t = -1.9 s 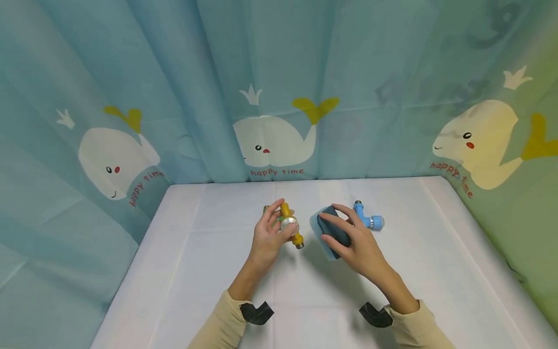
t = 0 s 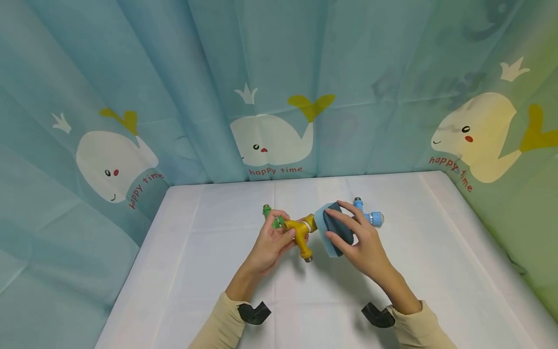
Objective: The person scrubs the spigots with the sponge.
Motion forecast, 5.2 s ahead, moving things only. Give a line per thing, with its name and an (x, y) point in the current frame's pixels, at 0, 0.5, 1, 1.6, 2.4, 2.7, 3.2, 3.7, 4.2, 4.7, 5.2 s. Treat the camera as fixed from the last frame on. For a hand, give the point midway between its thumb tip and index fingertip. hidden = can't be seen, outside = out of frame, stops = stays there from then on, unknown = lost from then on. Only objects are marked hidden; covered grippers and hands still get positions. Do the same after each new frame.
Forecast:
yellow spigot: (301, 231) (301, 233) (301, 238) (299, 235) (295, 226) (293, 227) (290, 225) (301, 238) (304, 234) (308, 233) (309, 233)
blue sponge with dark scouring side: (333, 229) (338, 228) (341, 229) (337, 231) (322, 234) (326, 233) (325, 231) (329, 240) (341, 234) (326, 229) (328, 226)
left hand: (291, 225) (291, 226) (299, 227) (294, 226) (293, 223) (289, 222) (286, 221) (298, 235) (302, 234) (307, 232) (306, 231)
right hand: (329, 225) (334, 224) (337, 225) (333, 227) (315, 228) (323, 222) (329, 216) (321, 231) (333, 225) (325, 218) (326, 216)

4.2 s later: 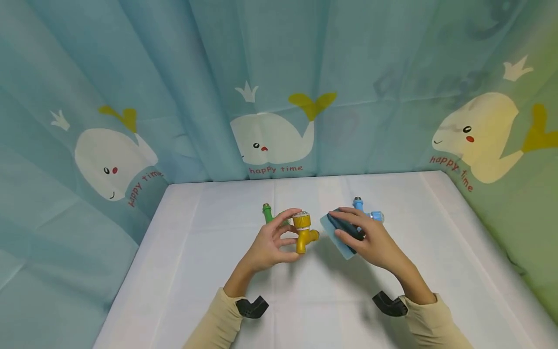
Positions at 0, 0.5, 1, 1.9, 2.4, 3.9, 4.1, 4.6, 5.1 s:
yellow spigot: (304, 234) (313, 232) (313, 234) (316, 250) (314, 230) (314, 212) (312, 218) (322, 215) (317, 214)
blue sponge with dark scouring side: (341, 234) (327, 228) (328, 226) (335, 231) (340, 223) (377, 239) (376, 239) (374, 242) (372, 244)
left hand: (302, 234) (307, 232) (306, 231) (309, 249) (308, 236) (310, 210) (308, 214) (314, 213) (296, 211)
right hand: (333, 224) (325, 218) (326, 216) (328, 219) (336, 215) (375, 227) (374, 228) (371, 230) (369, 231)

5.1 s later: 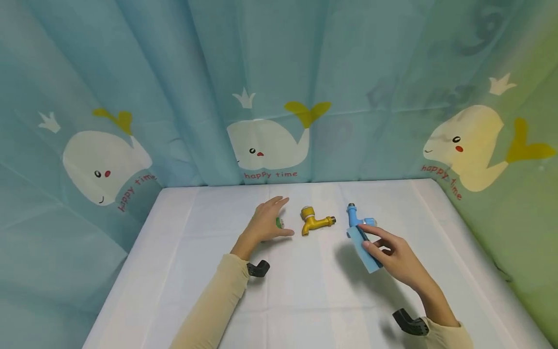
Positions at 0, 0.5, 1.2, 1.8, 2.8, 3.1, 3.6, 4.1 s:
green spigot: (278, 223) (278, 223) (291, 228) (311, 236) (311, 234) (310, 235) (307, 235) (303, 219)
blue sponge with dark scouring side: (365, 249) (362, 250) (333, 245) (314, 242) (316, 241) (316, 241) (325, 236) (312, 237)
left hand: (291, 216) (266, 227) (284, 228) (302, 234) (299, 231) (301, 231) (301, 232) (297, 228)
right hand: (362, 236) (358, 238) (331, 234) (311, 232) (314, 230) (315, 231) (322, 227) (310, 235)

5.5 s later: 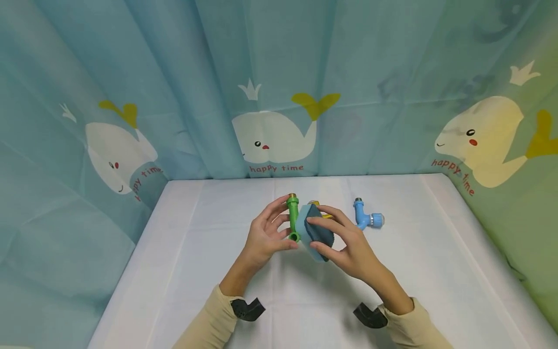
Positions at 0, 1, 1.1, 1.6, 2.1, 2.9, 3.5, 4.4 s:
green spigot: (294, 219) (298, 228) (297, 228) (299, 239) (296, 233) (291, 217) (293, 222) (297, 231)
blue sponge with dark scouring side: (315, 231) (318, 228) (313, 228) (315, 226) (314, 229) (311, 236) (317, 233) (319, 220)
left hand: (293, 220) (299, 230) (299, 231) (299, 239) (297, 234) (291, 225) (288, 222) (294, 232)
right hand: (312, 235) (309, 222) (309, 220) (310, 216) (309, 222) (305, 240) (308, 229) (310, 215)

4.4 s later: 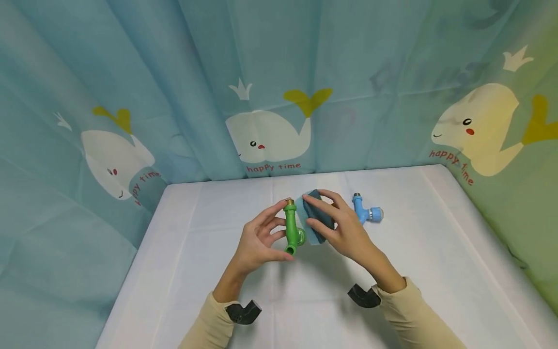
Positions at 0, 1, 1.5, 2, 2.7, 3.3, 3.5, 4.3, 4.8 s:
green spigot: (293, 229) (297, 232) (299, 232) (303, 248) (301, 247) (297, 241) (292, 227) (283, 216) (292, 222)
blue sponge with dark scouring side: (315, 217) (313, 220) (324, 213) (327, 225) (327, 218) (319, 218) (309, 214) (303, 227) (314, 220)
left hand: (289, 230) (293, 231) (296, 235) (302, 251) (300, 250) (295, 243) (291, 229) (283, 216) (288, 216)
right hand: (306, 212) (309, 212) (322, 201) (316, 211) (314, 209) (311, 207) (307, 206) (298, 223) (311, 214)

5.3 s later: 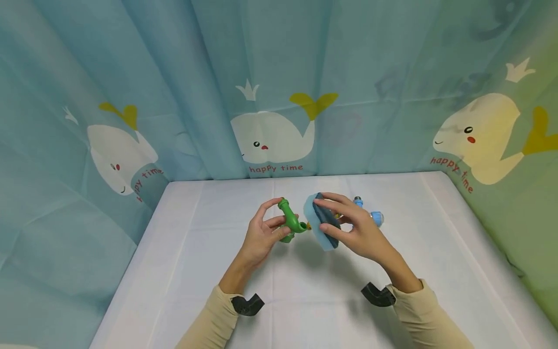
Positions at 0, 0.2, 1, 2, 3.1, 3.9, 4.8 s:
blue sponge with dark scouring side: (323, 221) (317, 234) (321, 235) (327, 228) (333, 226) stops
left hand: (287, 214) (286, 215) (288, 221) (279, 213) (270, 205) (277, 211) (279, 212)
right hand: (319, 217) (311, 225) (308, 233) (319, 221) (325, 219) stops

